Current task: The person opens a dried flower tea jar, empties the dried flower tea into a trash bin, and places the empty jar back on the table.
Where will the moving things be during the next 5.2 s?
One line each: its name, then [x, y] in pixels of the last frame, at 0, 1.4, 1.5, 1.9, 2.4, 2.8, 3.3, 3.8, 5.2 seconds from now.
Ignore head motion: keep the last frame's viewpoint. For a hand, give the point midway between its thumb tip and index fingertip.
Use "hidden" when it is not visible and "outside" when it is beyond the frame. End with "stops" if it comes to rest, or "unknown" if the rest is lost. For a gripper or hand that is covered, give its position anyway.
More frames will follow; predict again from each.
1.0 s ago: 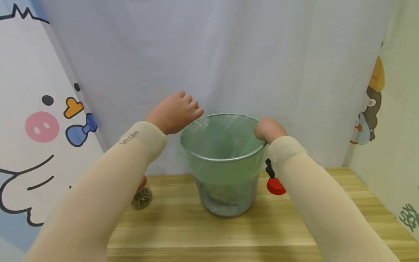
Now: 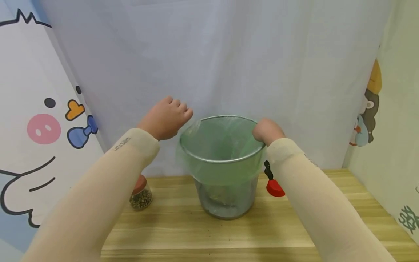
small clear plastic jar: [188, 128] [168, 130] [167, 132] [168, 140] [164, 154] [163, 166] [168, 179] [176, 183] [175, 185]
left hand: [182, 118] [170, 134] [169, 136] [167, 145] [170, 151] [168, 158] [172, 171] [180, 179] [174, 180]

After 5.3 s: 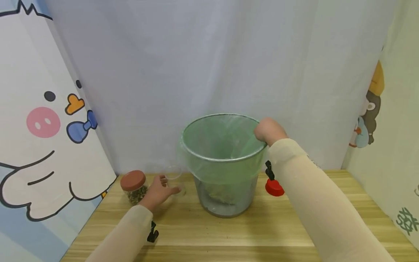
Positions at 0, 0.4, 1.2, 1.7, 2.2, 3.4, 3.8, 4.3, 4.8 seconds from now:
left hand: [172, 178] [171, 180] [163, 182] [151, 187] [132, 189] [130, 184] [135, 183] [138, 182] [140, 180]

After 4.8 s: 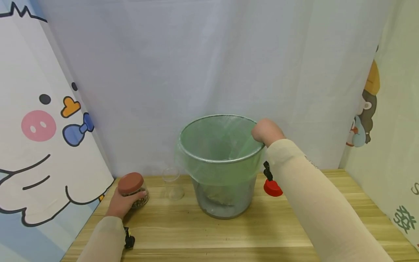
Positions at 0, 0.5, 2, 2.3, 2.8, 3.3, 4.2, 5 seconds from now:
wide clear jar of dried flower tea: [135, 196] [133, 196] [132, 197] [135, 197] [140, 198] [152, 213] [173, 223] [213, 221]
terracotta-colored jar lid: [130, 183] [128, 184] [130, 182] [133, 182] [141, 183] [153, 197] [170, 206] [211, 200]
left hand: [138, 182] [139, 182] [138, 179] [140, 180] [147, 183] [159, 195] [176, 201] [215, 198]

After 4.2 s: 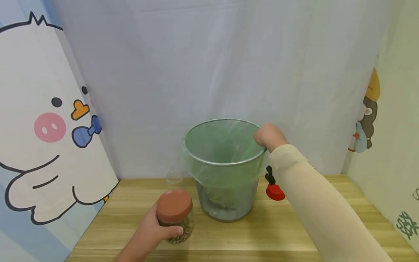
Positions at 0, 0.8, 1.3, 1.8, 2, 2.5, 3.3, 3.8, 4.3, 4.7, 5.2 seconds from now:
wide clear jar of dried flower tea: [177, 222] [216, 220] [217, 221] [220, 224] [220, 224] [220, 224] [218, 223] stops
terracotta-colored jar lid: [174, 206] [214, 201] [215, 202] [221, 207] [222, 207] [222, 208] [221, 208] [221, 209] [224, 210] [228, 212] [232, 215]
left hand: [179, 202] [217, 200] [220, 202] [223, 206] [224, 207] [223, 208] [222, 207] [223, 208] [225, 209] [228, 211] [228, 211]

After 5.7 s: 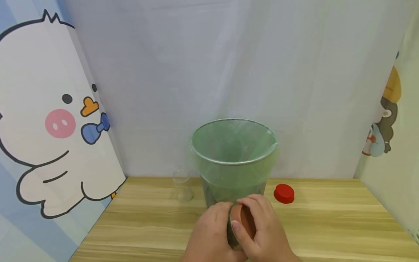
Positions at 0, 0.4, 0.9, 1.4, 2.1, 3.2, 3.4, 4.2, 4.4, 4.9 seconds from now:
wide clear jar of dried flower tea: [230, 229] [229, 233] [226, 234] [227, 234] [226, 230] [226, 235] [227, 233] [227, 220] stops
terracotta-colored jar lid: [243, 223] [244, 229] [241, 232] [243, 232] [241, 224] [246, 233] [251, 235] [276, 232] [278, 233] [287, 254]
left hand: [240, 220] [243, 224] [240, 226] [240, 227] [237, 222] [240, 227] [240, 226] [231, 216] stops
right hand: [231, 206] [232, 212] [227, 223] [228, 225] [227, 210] [229, 219] [233, 219] [255, 218] [257, 221] [272, 246]

